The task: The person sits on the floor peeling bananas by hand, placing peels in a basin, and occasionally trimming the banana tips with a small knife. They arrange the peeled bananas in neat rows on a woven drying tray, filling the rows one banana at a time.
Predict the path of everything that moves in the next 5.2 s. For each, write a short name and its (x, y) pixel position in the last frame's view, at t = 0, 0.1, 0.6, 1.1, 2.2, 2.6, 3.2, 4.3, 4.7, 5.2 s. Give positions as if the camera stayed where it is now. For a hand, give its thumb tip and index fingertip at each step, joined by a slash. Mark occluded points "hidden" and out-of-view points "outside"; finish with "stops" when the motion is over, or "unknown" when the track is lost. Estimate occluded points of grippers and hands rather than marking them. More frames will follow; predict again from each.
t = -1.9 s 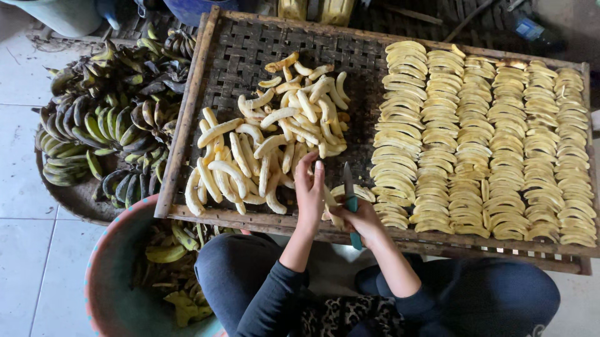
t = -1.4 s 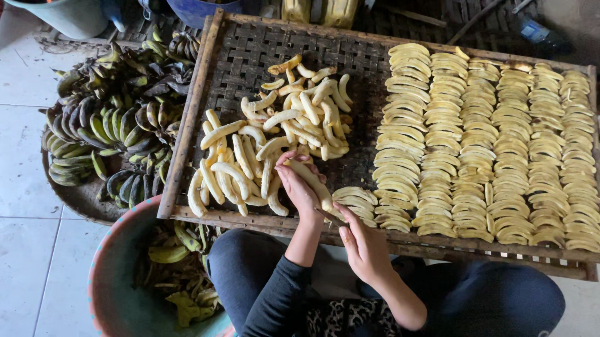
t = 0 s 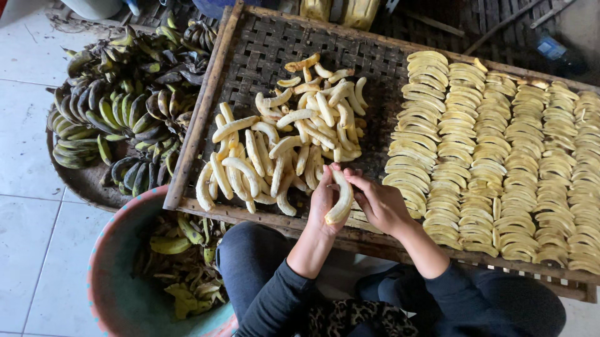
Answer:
small knife with teal handle: hidden hidden hidden (362, 197) (361, 176) (363, 173) (378, 171) (347, 119) (311, 117) (316, 119)
curved peeled banana: (344, 195) (346, 195) (347, 191) (345, 203) (323, 192) (345, 181) (364, 182) hidden hidden hidden
left hand: (323, 167)/(338, 170) (326, 167)/(340, 170) (326, 165)/(349, 157) (343, 169)/(363, 169) (309, 173)/(313, 168) (343, 170)/(339, 164) (338, 174)/(334, 166) (312, 132)/(305, 132) (347, 153)/(345, 152) (350, 140)/(349, 139)
right hand: (357, 193)/(351, 177) (358, 190)/(354, 175) (358, 179)/(359, 159) (362, 203)/(354, 189) (355, 184)/(356, 178) (354, 189)/(351, 178) (371, 178)/(372, 172) (332, 125)/(342, 125) (318, 124)/(313, 122) (327, 133)/(321, 125)

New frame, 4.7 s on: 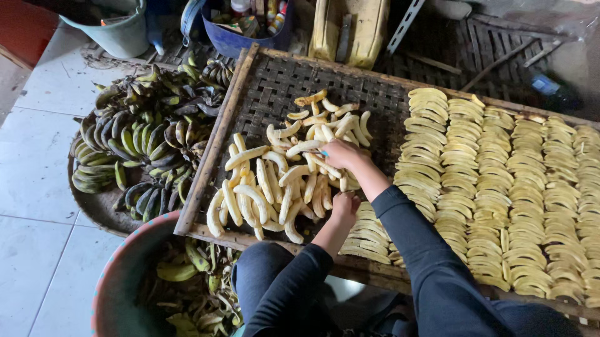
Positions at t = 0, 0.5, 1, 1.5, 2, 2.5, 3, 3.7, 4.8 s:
small knife with teal handle: (320, 153) (325, 155) (337, 86) (362, 137) (386, 149) (367, 126) (307, 90) (353, 134) (338, 89)
handful of peeled bananas: (334, 145) (334, 145) (334, 145) (334, 145) (334, 145) (339, 140) (285, 102) (280, 101) (280, 101)
left hand: (354, 186)/(353, 185) (357, 174)/(356, 173) (297, 139)/(290, 135) (311, 152)/(311, 147) (360, 176)/(361, 180) (360, 149)/(356, 152) (277, 100)/(291, 98) (332, 145)/(329, 144) (303, 129)/(302, 129)
right hand: (326, 159)/(322, 157) (335, 168)/(329, 160) (327, 93)/(331, 87) (333, 119)/(346, 129) (375, 131)/(374, 136) (347, 112)/(348, 121) (274, 71)/(280, 83) (351, 151)/(359, 130) (320, 102)/(329, 105)

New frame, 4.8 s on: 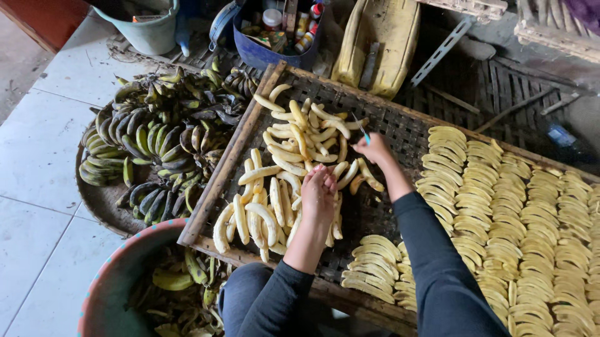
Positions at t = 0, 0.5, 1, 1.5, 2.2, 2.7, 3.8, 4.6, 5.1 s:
small knife with teal handle: (363, 132) (379, 165) (360, 176) (371, 117) (349, 140) (364, 106) (370, 226) hidden hidden
yellowish peeled banana: (368, 175) (367, 162) (307, 148) (297, 148) (324, 166) (321, 180) (353, 189) (357, 193) (367, 203)
left hand: (321, 167)/(321, 168) (325, 165)/(324, 164) (309, 148)/(310, 146) (307, 155)/(303, 150) (329, 155)/(310, 136) (299, 159)/(307, 154) (329, 157)/(336, 159) (338, 163)/(346, 165) (353, 172)/(364, 174)
right hand: (343, 142)/(351, 146) (357, 163)/(364, 167) (344, 179)/(363, 168) (353, 119)/(366, 107) (340, 139)/(348, 134) (348, 87)/(344, 98) (377, 239)/(373, 216) (371, 224)/(372, 200) (375, 212)/(377, 189)

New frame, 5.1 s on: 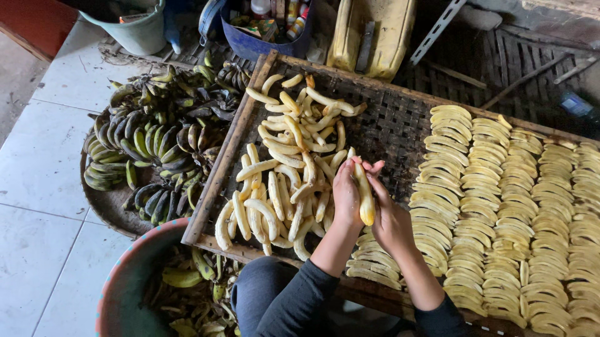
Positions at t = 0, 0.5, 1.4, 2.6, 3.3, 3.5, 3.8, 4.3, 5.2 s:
small knife with teal handle: hidden hidden (408, 188) (386, 199) (378, 195) (377, 179) (350, 152) (326, 126) (341, 169)
yellowish peeled banana: (364, 192) (366, 198) (351, 204) (372, 214) (378, 214) (379, 212) hidden hidden hidden
left hand: (349, 160)/(360, 162) (354, 168)/(378, 162) (346, 183)/(351, 179) (352, 185)/(356, 176) (307, 173)/(311, 168) (299, 171)/(300, 165) (299, 167)/(302, 161) (263, 170)/(265, 162) (299, 200)/(295, 189)
right hand: (373, 201)/(374, 177) (391, 180)/(400, 155) (396, 193)/(393, 179) (372, 203)/(370, 202) (371, 210)/(376, 207) (364, 184)/(371, 185) (331, 147)/(350, 153) (310, 133)/(327, 138) (321, 172)/(328, 175)

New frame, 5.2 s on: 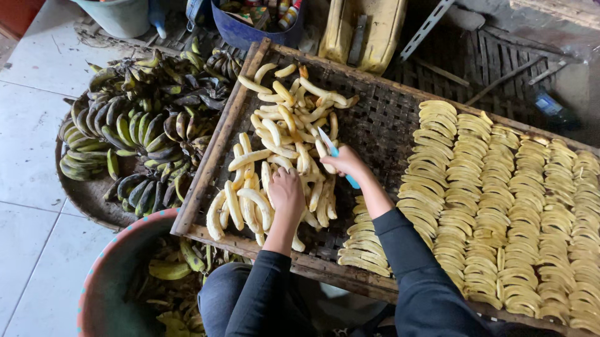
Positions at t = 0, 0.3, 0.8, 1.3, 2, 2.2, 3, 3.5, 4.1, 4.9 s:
small knife with teal handle: (337, 155) (309, 130) (314, 175) (344, 162) (342, 219) (339, 222) hidden hidden (384, 189) (390, 178)
thick peeled banana: hidden hidden (312, 179) (324, 165) (322, 176) (321, 182) (337, 221) (363, 233) (362, 227) (333, 205)
short peeled banana: (323, 154) (291, 129) (235, 129) stops
left hand: (295, 186)/(291, 175) (300, 189)/(294, 175) (301, 184)/(300, 175) (311, 146)/(314, 131) (293, 148)/(303, 140) (293, 152)/(303, 145) (317, 183)/(326, 178) (350, 193)/(360, 194) (356, 190)/(374, 184) (316, 188)/(321, 181)
right hand: (318, 158)/(323, 162) (287, 131)/(293, 132) (308, 184)/(306, 168) (321, 170)/(326, 170) (349, 231)/(349, 208) (347, 232)/(347, 209) (353, 245)/(353, 224) (376, 237)/(374, 216) (391, 204)/(396, 178) (377, 189)/(373, 180)

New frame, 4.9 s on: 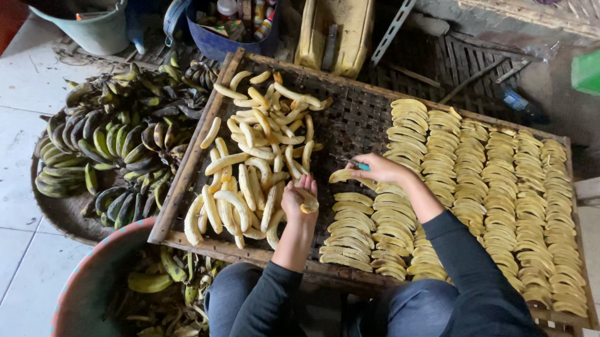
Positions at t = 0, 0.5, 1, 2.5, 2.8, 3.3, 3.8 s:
small knife with teal handle: (356, 165) (351, 172) (361, 181) (346, 160) (306, 177) (293, 175) (307, 180)
thick peeled banana: (307, 198) (312, 194) (314, 197) (340, 175) (345, 177) (345, 177) hidden
pale peeled banana: hidden hidden hidden hidden (289, 191) (285, 179) (278, 173)
left hand: (290, 183)/(296, 177) (295, 174)/(299, 170) (300, 174)/(301, 172) (261, 162)/(258, 158) (228, 162)/(227, 157) (237, 168)/(235, 164) (246, 150)/(254, 136)
right hand: (344, 175)/(341, 168) (338, 181)/(337, 177) (358, 194)/(358, 188) (332, 173)/(336, 162) (287, 184)/(298, 175) (274, 186)/(269, 177) (294, 187)/(287, 156)

